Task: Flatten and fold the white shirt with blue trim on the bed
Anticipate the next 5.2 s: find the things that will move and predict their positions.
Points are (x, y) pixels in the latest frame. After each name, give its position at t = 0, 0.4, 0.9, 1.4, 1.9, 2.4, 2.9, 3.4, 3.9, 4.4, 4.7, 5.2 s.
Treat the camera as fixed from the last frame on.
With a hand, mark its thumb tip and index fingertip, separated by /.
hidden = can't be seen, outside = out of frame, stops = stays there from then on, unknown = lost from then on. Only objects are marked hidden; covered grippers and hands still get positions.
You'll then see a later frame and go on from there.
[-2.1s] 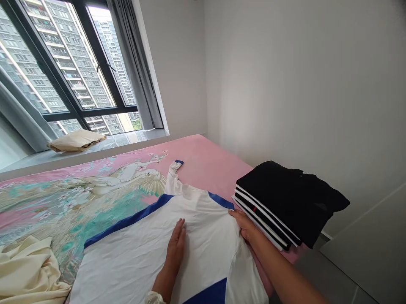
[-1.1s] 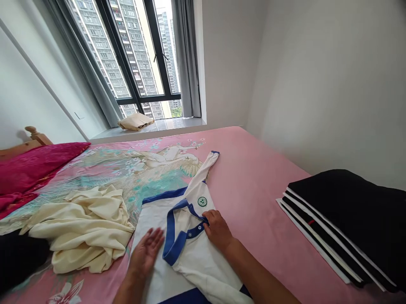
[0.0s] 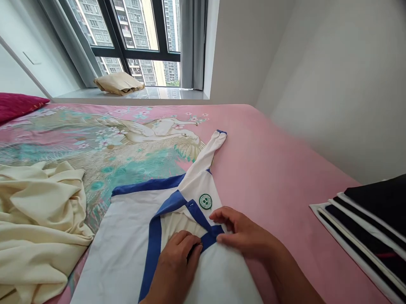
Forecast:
white shirt with blue trim: (178, 230) (176, 230) (174, 230) (172, 231) (171, 228) (171, 233) (169, 233) (168, 231) (168, 237) (151, 249) (146, 256) (153, 253)
left hand: (200, 244)/(203, 245) (200, 243)/(202, 245) (197, 241)/(201, 244) (196, 240)/(195, 245) (195, 239)/(192, 246) (197, 239)/(185, 242) (198, 241)/(185, 239) (199, 240)/(183, 239) (179, 258)/(185, 246) (174, 260)/(171, 268) (171, 248)/(168, 256) (177, 244)/(178, 251)
right hand: (220, 232)/(211, 221) (212, 228)/(208, 225) (211, 233)/(209, 235) (208, 239)/(208, 241) (210, 239)/(205, 243) (208, 241)/(205, 245) (209, 242)/(205, 243) (204, 245)/(206, 244) (211, 246)/(213, 245) (188, 233)/(185, 235) (183, 252)/(179, 252) (189, 246)/(185, 251)

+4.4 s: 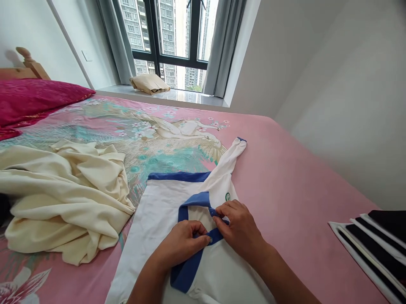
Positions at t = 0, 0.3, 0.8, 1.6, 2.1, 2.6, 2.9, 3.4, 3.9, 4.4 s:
white shirt with blue trim: (189, 224) (185, 228) (191, 227) (191, 228) (191, 229) (193, 229) (193, 229) (193, 230) (196, 234) (195, 243)
left hand: (208, 236)/(204, 242) (207, 226)/(202, 233) (211, 224)/(210, 231) (206, 231)/(206, 224) (213, 233)/(213, 213) (212, 230)/(216, 213) (213, 229)/(215, 214) (213, 234)/(212, 228) (190, 214)/(190, 210) (185, 202)/(187, 202)
right hand: (219, 217)/(217, 218) (216, 231)/(213, 231) (220, 228)/(216, 232) (215, 235)/(215, 237) (218, 229)/(222, 235) (220, 231)/(217, 228) (222, 231)/(217, 225) (223, 232)/(218, 232) (222, 228)/(219, 225) outside/(191, 274)

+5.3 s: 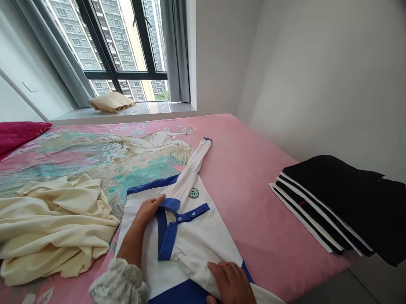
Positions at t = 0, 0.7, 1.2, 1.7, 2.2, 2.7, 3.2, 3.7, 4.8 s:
white shirt with blue trim: (184, 236) (205, 223) (229, 215) (227, 213) (239, 210) (221, 207) (209, 216) (199, 230) (192, 220)
left hand: (166, 195)/(162, 206) (206, 163)/(203, 165) (251, 169)/(247, 173) (252, 176)/(243, 172) (252, 173)/(251, 170) (247, 204)/(245, 194) (239, 236)/(240, 214) (127, 295)/(129, 268) (139, 186)/(136, 185)
right hand: (211, 290)/(209, 264) (268, 251)/(259, 249) (292, 238)/(283, 240) (291, 233)/(286, 241) (295, 231)/(295, 243) (286, 199)/(281, 204) (251, 201)/(245, 191) (246, 209)/(245, 194) (245, 210)/(244, 193)

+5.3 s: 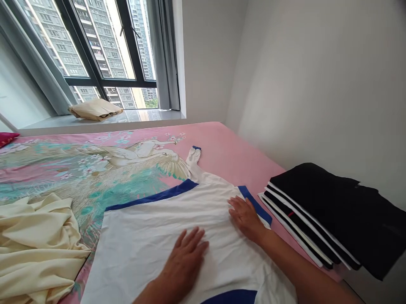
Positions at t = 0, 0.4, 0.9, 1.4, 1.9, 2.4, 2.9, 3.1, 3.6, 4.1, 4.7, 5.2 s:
white shirt with blue trim: (178, 241) (182, 235) (183, 231) (184, 230) (186, 243) (186, 240) (185, 245) (189, 244) (181, 243) (180, 241) (188, 252) (179, 286)
left hand: (195, 253)/(207, 242) (227, 274)/(230, 246) (231, 266)/(231, 237) (211, 247)/(205, 222) (130, 246)/(129, 229) (162, 237)/(168, 218) (198, 241)/(198, 218) (153, 240)/(149, 220) (116, 213)/(124, 202) (116, 206)/(115, 211) outside/(80, 297) outside
right hand: (229, 212)/(225, 204) (225, 180)/(225, 180) (222, 175)/(224, 175) (221, 176)/(222, 172) (228, 217)/(226, 201) (205, 218)/(200, 210) (200, 209)/(196, 201) (214, 214)/(211, 203) (191, 191)/(183, 189) (190, 179)/(191, 180) (205, 227)/(203, 217) outside

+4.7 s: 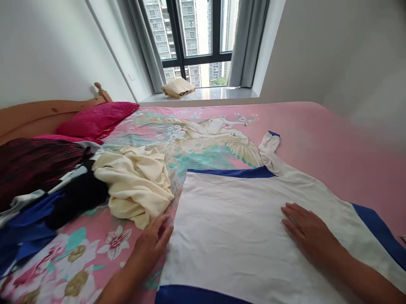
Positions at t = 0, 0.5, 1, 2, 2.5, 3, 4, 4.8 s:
white shirt with blue trim: (254, 236) (266, 276) (264, 264) (259, 247) (278, 266) (289, 269) (266, 231) (252, 219)
left hand: (173, 230)/(172, 220) outside outside/(157, 300) outside/(176, 279) outside outside (294, 280)/(283, 244) unknown
right hand: (283, 225)/(279, 211) outside/(163, 302) unknown

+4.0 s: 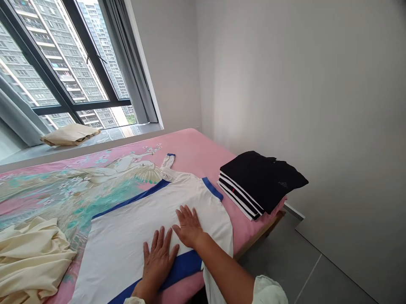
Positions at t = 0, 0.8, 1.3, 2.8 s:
white shirt with blue trim: (152, 226) (154, 226) (152, 230) (149, 252)
right hand: (180, 222)/(182, 209) (218, 197)/(223, 202) (214, 201)/(216, 193) (194, 280)/(196, 285)

